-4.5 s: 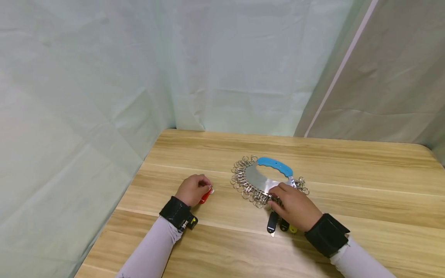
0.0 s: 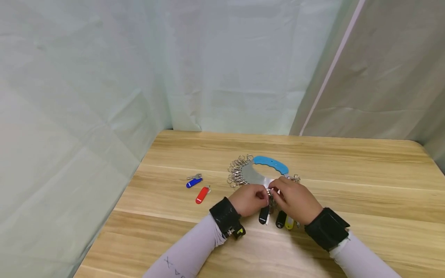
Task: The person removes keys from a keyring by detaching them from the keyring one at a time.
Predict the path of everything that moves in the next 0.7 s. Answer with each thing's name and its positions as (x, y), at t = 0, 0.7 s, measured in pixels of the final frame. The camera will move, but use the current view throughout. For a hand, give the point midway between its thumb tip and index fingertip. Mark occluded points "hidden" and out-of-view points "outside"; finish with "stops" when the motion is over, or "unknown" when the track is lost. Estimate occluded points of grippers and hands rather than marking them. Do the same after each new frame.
key with black tag: (264, 215) (261, 206)

